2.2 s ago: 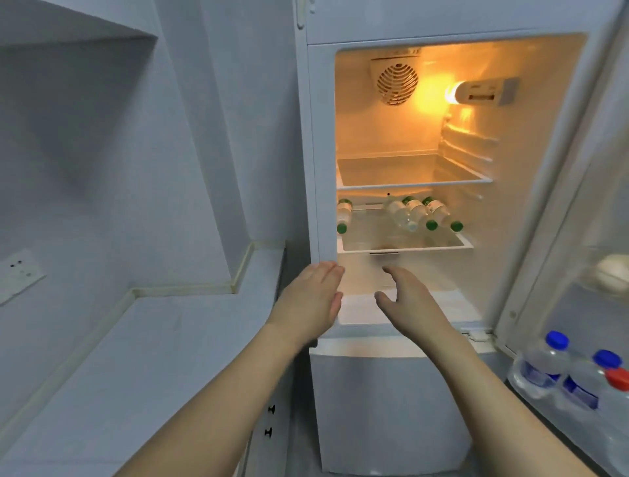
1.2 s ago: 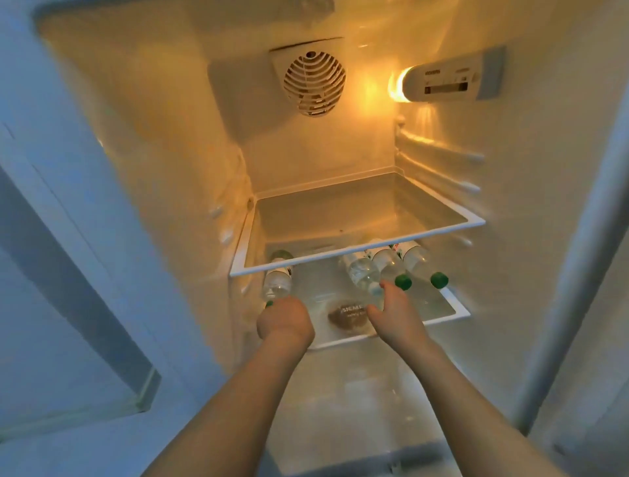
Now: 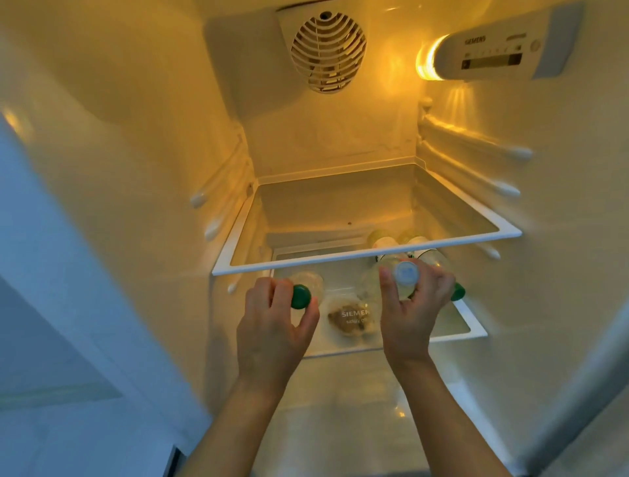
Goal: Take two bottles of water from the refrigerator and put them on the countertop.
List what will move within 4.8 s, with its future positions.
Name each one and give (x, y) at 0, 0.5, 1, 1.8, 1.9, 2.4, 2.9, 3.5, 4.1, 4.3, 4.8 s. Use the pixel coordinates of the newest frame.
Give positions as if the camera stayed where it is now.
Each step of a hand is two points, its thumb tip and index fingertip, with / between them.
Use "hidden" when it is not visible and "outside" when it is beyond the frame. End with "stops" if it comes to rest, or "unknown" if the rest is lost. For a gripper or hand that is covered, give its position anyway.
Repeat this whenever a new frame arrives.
green-capped water bottle: (305, 290) (312, 316) (312, 344) outside hidden hidden hidden hidden hidden hidden hidden
water bottle with pale blue cap: (391, 276) (397, 301) (402, 308) outside outside hidden hidden hidden hidden hidden hidden
left hand: (310, 297)/(292, 293) (329, 275)/(323, 276) (321, 307)/(325, 308) unknown
right hand: (386, 267)/(397, 264) (408, 270)/(415, 270) (407, 268)/(417, 273) outside unknown

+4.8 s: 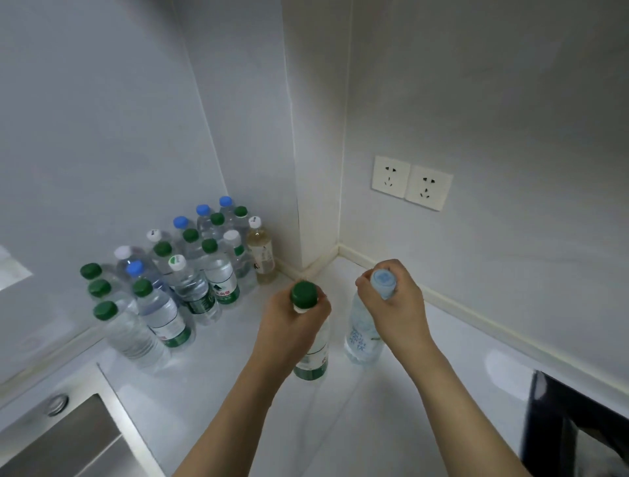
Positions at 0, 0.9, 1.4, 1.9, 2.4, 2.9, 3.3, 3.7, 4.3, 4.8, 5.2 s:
green-capped water bottle: (310, 334) (252, 270) (256, 262) (253, 259) (251, 259) (250, 273) (250, 273) (250, 273) hidden hidden hidden
water bottle with pale blue cap: (369, 321) (274, 256) (276, 257) (274, 257) (274, 258) (274, 261) (274, 261) (274, 261) hidden hidden hidden
left hand: (324, 300)/(319, 308) (258, 253)/(251, 259) (260, 250)/(252, 248) (259, 251)/(248, 243) (259, 250)/(251, 242) (257, 242)/(250, 229) (334, 257)/(328, 229) (526, 323)/(525, 281) unknown
right hand: (360, 278)/(369, 282) (260, 239)/(265, 234) (259, 238)/(266, 229) (259, 237)/(266, 232) (259, 240)/(265, 229) (298, 251)/(307, 227) (390, 277)/(404, 246) (619, 385)/outside unknown

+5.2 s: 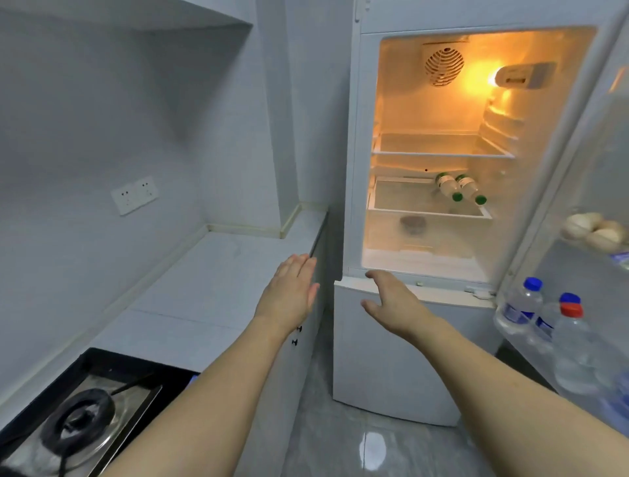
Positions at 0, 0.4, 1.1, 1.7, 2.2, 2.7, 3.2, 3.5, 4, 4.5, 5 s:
green-capped water bottle: (449, 187) (449, 187) (449, 187) (449, 187) (452, 183) (436, 186) (428, 182) (427, 183) (417, 177) (388, 188) (349, 220)
green-capped water bottle: (471, 189) (471, 189) (471, 189) (471, 189) (471, 186) (470, 184) (473, 172) (468, 172) (456, 172) (431, 188) (387, 213)
left hand: (315, 281)/(311, 256) (361, 228)/(362, 210) (418, 196)/(426, 186) (434, 194)/(445, 183) (450, 190)/(465, 176) (434, 199)/(449, 187) (439, 185)/(434, 176) (439, 179)/(437, 176) (425, 162)/(425, 165) (393, 173)/(397, 173) (353, 199)/(355, 203)
right hand: (364, 297)/(368, 270) (391, 240)/(399, 223) (454, 198)/(465, 188) (472, 193)/(481, 187) (472, 199)/(480, 190) (470, 194)/(483, 187) (476, 164)/(483, 166) (474, 160)/(476, 164) (469, 155)/(470, 155) (441, 166)/(441, 170) (389, 184)/(391, 193)

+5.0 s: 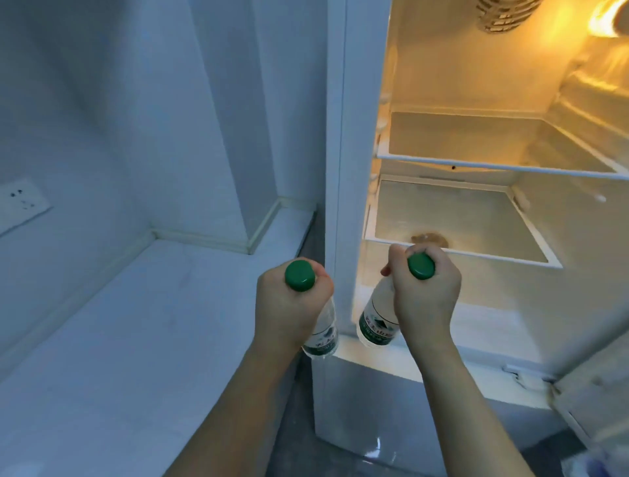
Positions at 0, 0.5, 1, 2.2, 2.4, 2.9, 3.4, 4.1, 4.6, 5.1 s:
green-capped water bottle: (314, 314) (224, 412) outside hidden hidden hidden hidden hidden hidden hidden
green-capped water bottle: (390, 303) (294, 347) outside hidden hidden hidden hidden hidden hidden hidden
left hand: (322, 281)/(326, 286) (218, 371)/(218, 376) outside unknown
right hand: (397, 246)/(400, 265) (276, 289)/(284, 308) outside unknown

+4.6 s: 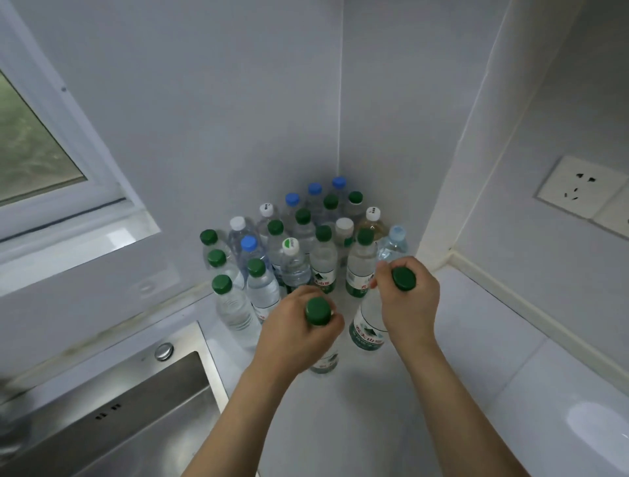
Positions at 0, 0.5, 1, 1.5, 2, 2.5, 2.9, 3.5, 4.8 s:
green-capped water bottle: (322, 339) (305, 297) (311, 284) (314, 283) (316, 296) (319, 311) (319, 311) hidden hidden
green-capped water bottle: (376, 313) (339, 274) (337, 275) (338, 275) (339, 285) (339, 285) (339, 285) hidden hidden
left hand: (339, 312)/(334, 313) (324, 284)/(312, 284) (327, 279)/(305, 266) (330, 281)/(308, 266) (339, 281)/(317, 250) (537, 343)/(524, 290) outside unknown
right hand: (380, 263)/(380, 278) (331, 242)/(335, 252) (323, 248)/(331, 253) (328, 248)/(329, 250) (375, 250)/(379, 233) outside outside unknown

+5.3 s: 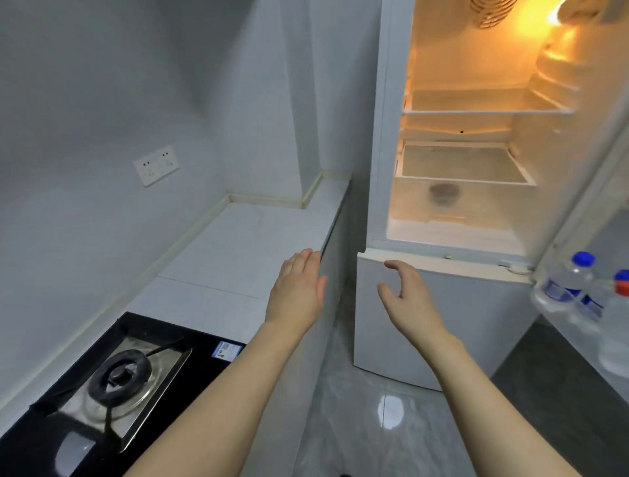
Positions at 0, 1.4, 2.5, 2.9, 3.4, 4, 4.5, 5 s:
water bottle with dark blue cap and label: (564, 282) (564, 282) (573, 281) (565, 237) (476, 256) (338, 294) (150, 460) outside
red-capped water bottle: (616, 328) (616, 328) outside outside (555, 266) (392, 275) (220, 389) outside
left hand: (321, 274)/(314, 251) (579, 251)/(579, 233) (607, 268)/(601, 263) (583, 218)/(584, 209) (489, 236)/(488, 228) (347, 273)/(341, 266) (142, 446)/(123, 434) unknown
right hand: (384, 283)/(386, 260) (626, 272)/outside outside outside (551, 230)/(561, 236) (378, 249)/(390, 254) (171, 385)/(183, 383) outside

